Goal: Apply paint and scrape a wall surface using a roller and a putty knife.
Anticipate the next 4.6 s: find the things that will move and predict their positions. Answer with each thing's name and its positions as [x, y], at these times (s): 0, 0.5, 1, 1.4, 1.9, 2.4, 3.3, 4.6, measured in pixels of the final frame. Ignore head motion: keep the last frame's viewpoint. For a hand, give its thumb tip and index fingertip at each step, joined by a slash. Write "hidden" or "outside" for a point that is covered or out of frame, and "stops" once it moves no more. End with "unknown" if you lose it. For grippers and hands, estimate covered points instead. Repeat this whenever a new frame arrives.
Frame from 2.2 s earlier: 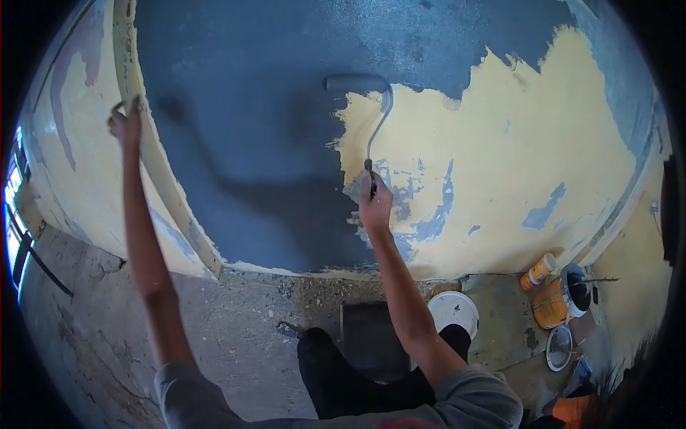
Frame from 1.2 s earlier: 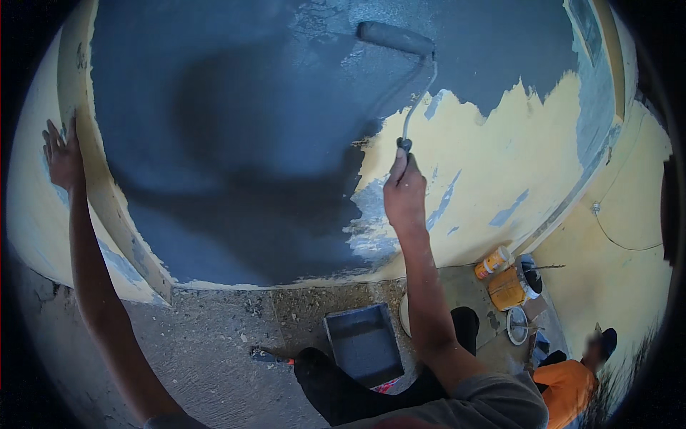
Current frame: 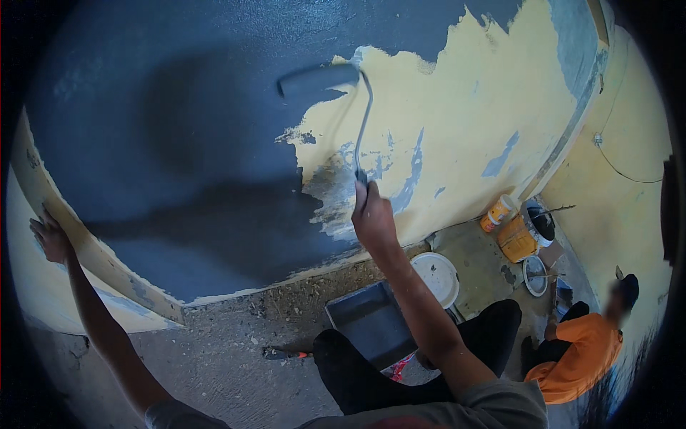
paint roller: [367, 116] [357, 141] [360, 156] [396, 132] [409, 114] [406, 126] [389, 199] [350, 175]
left hand: [45, 211]/[31, 219] [48, 215]/[33, 217] [47, 217]/[34, 220] stops
right hand: [358, 190]/[363, 196] [334, 210]/[332, 221] [344, 218]/[345, 230] [378, 197]/[373, 210] [394, 180]/[389, 191] [389, 195]/[388, 210] [380, 260]/[379, 269] [330, 244]/[328, 256]

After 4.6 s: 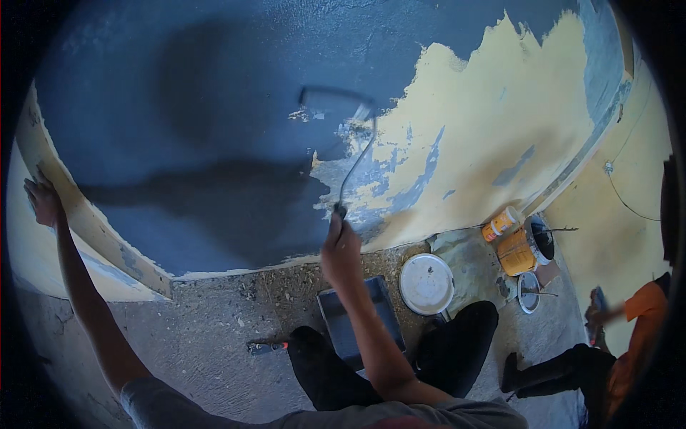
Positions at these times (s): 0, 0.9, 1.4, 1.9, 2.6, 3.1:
paint roller: [364, 150] [365, 155] [362, 174] [363, 167] [379, 94] [383, 100]
right hand: [334, 220]/[330, 233] [340, 224]/[342, 237] [342, 239]/[342, 251] [344, 226]/[344, 237] [360, 179]/[363, 198] [357, 181]/[358, 202]

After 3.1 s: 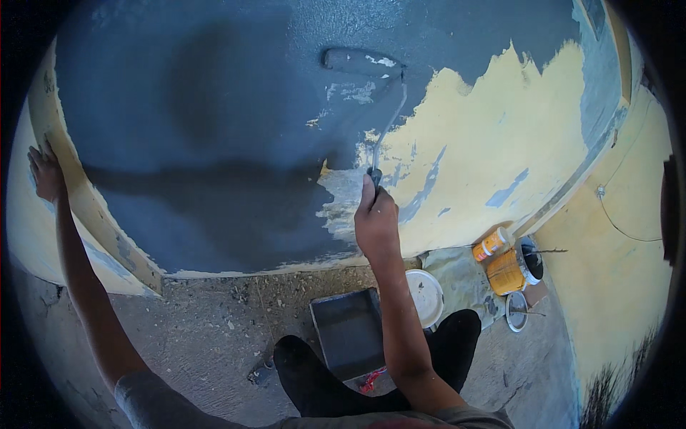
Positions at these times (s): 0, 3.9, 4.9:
paint roller: [394, 117] [385, 359] [385, 359]
putty knife with black and orange handle: [263, 370] [442, 296] hidden
left hand: [50, 144]/[35, 141] [51, 194]/[44, 190] [328, 389]/[314, 389]
right hand: [364, 191]/[362, 211] [450, 313]/[439, 321] [340, 290]/[338, 282]

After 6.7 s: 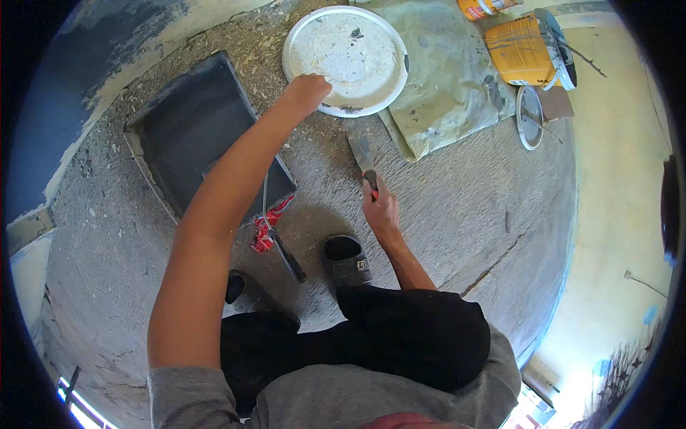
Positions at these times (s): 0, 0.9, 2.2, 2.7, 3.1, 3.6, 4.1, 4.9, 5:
putty knife with black and orange handle: [366, 163] [378, 137] hidden hidden hidden hidden [121, 57] hidden hidden
right hand: [367, 182]/[375, 177] [384, 148]/[383, 169] unknown

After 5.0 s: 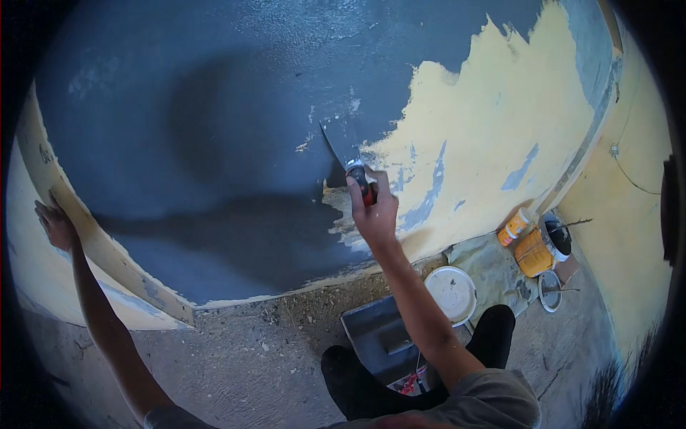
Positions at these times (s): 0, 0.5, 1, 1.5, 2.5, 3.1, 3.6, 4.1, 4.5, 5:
putty knife with black and orange handle: [352, 161] [340, 133] [343, 166] [373, 171] [357, 127] [346, 138] [368, 149] [345, 146] [345, 145] [353, 150]
right hand: [351, 180]/[363, 175] [341, 167]/[351, 163] [345, 176]/[356, 170] [385, 196]/[390, 189] [373, 140]/[382, 135] [367, 154]/[374, 148] [368, 155]/[374, 155] [361, 160]/[367, 157] [364, 160]/[373, 162] [368, 159]/[373, 160]

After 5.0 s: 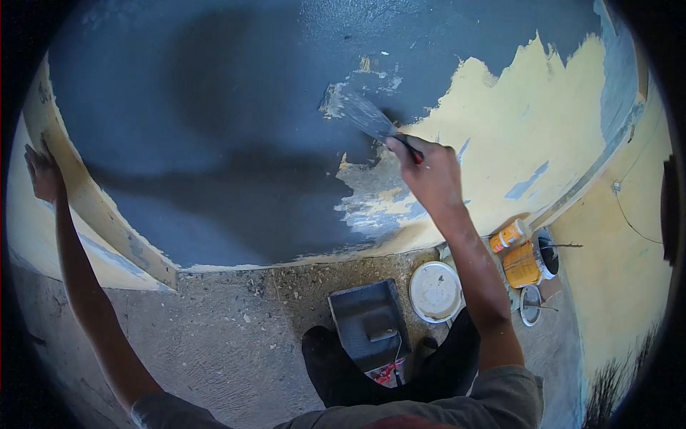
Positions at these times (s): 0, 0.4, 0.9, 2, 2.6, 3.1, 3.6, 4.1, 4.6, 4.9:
putty knife with black and orange handle: [384, 129] [398, 131] [373, 117] [373, 119] [361, 114] [406, 142] [373, 259] [350, 165] [369, 126] [362, 157]
right hand: [398, 141]/[402, 143] [402, 140]/[404, 139] [397, 139]/[402, 143] [393, 141]/[398, 141] [370, 124]/[378, 123] [421, 168]/[417, 160] [379, 269]/[383, 267] [354, 170]/[341, 174] [364, 157]/[341, 165] [365, 178]/[347, 186]

